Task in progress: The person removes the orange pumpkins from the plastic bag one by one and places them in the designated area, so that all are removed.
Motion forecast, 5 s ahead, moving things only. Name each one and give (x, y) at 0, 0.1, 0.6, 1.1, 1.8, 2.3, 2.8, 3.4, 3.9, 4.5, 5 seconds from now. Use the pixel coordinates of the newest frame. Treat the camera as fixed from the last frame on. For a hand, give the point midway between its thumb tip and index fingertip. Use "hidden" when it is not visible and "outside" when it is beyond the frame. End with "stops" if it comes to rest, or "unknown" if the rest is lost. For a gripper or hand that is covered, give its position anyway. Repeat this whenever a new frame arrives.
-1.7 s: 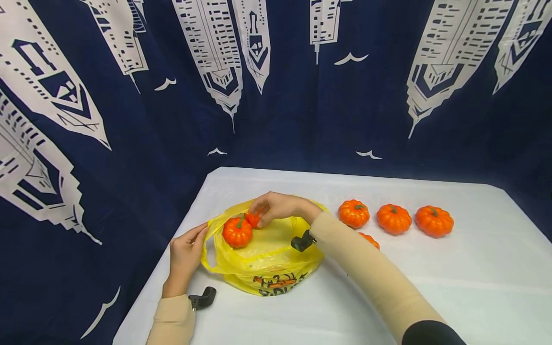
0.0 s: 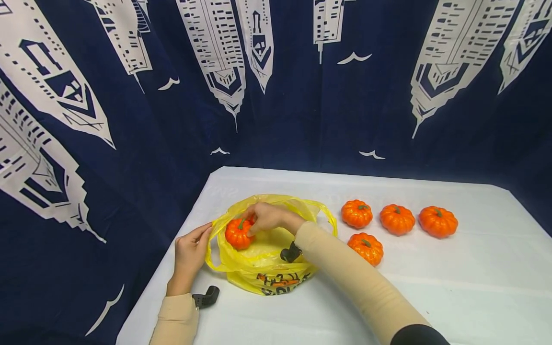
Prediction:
small orange pumpkin: (240, 234) (240, 235) (239, 237) (240, 240) (241, 241) (242, 243) (244, 243) (248, 237) (253, 232) (258, 227) (262, 228)
right hand: (250, 228) (250, 228) (248, 232) (248, 234) (250, 236) (251, 238) (253, 238) (258, 231) (263, 226) (270, 220) (274, 221)

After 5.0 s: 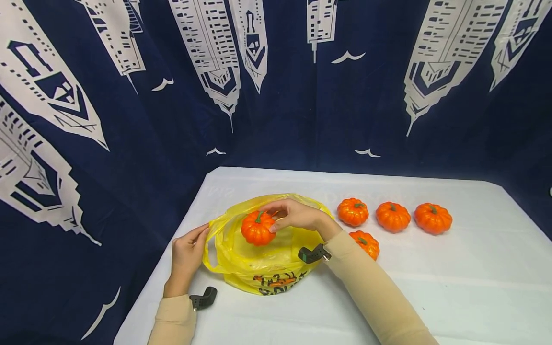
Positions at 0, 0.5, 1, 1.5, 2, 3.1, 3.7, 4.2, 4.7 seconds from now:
small orange pumpkin: (259, 228) (269, 228) (279, 233) (288, 230) (296, 228) (327, 222) (344, 221) (356, 223) (368, 225)
right hand: (270, 220) (280, 220) (291, 224) (302, 223) (310, 221) (343, 215) (361, 217) (374, 219) (385, 221)

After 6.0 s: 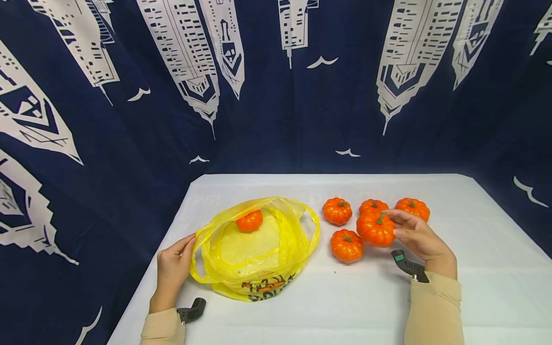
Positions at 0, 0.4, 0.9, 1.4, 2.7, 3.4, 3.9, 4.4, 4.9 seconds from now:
small orange pumpkin: (376, 228) (380, 231) (390, 236) (389, 241) (388, 244) stops
right hand: (395, 222) (397, 223) (406, 226) (405, 231) (401, 235) (403, 236) (400, 232) (403, 224) (396, 212)

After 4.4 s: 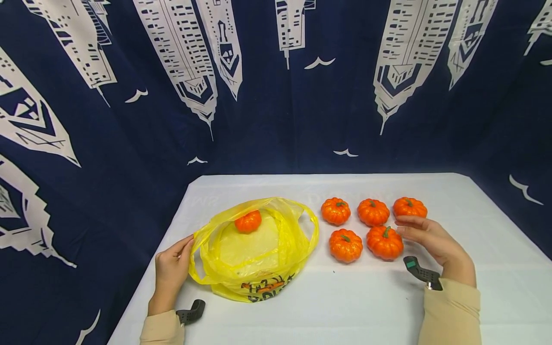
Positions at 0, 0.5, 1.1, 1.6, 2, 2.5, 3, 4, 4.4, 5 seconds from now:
right hand: (401, 223) (393, 211) (360, 217) (327, 224) (304, 230) (277, 222) (267, 216) (260, 211) (257, 213) (258, 215)

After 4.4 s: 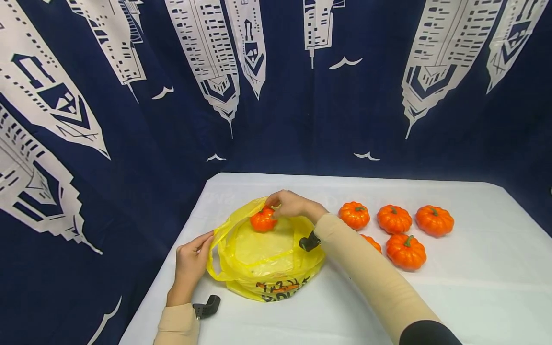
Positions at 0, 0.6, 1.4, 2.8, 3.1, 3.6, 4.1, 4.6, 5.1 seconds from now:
small orange pumpkin: (263, 219) (263, 219) (261, 220) (261, 227) (261, 232) (258, 239) (257, 243) (258, 236) (258, 235)
right hand: (274, 213) (275, 215) (271, 215) (270, 226) (270, 230) (269, 236) (268, 237) (269, 231) (269, 230)

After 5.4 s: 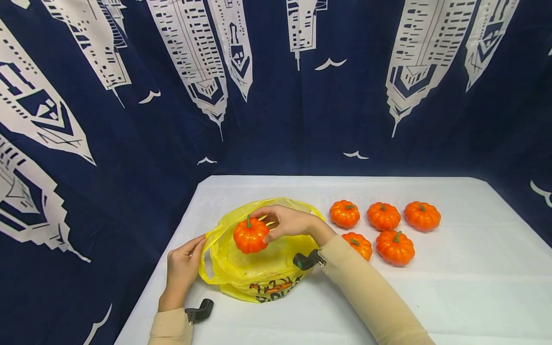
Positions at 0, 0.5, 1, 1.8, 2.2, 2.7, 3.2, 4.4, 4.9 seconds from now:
small orange pumpkin: (251, 236) (258, 243) (264, 246) (273, 247) (279, 244) (290, 240) (308, 233) (344, 224) (360, 224)
right hand: (262, 230) (269, 236) (276, 240) (285, 241) (292, 238) (303, 236) (321, 229) (359, 219) (373, 219)

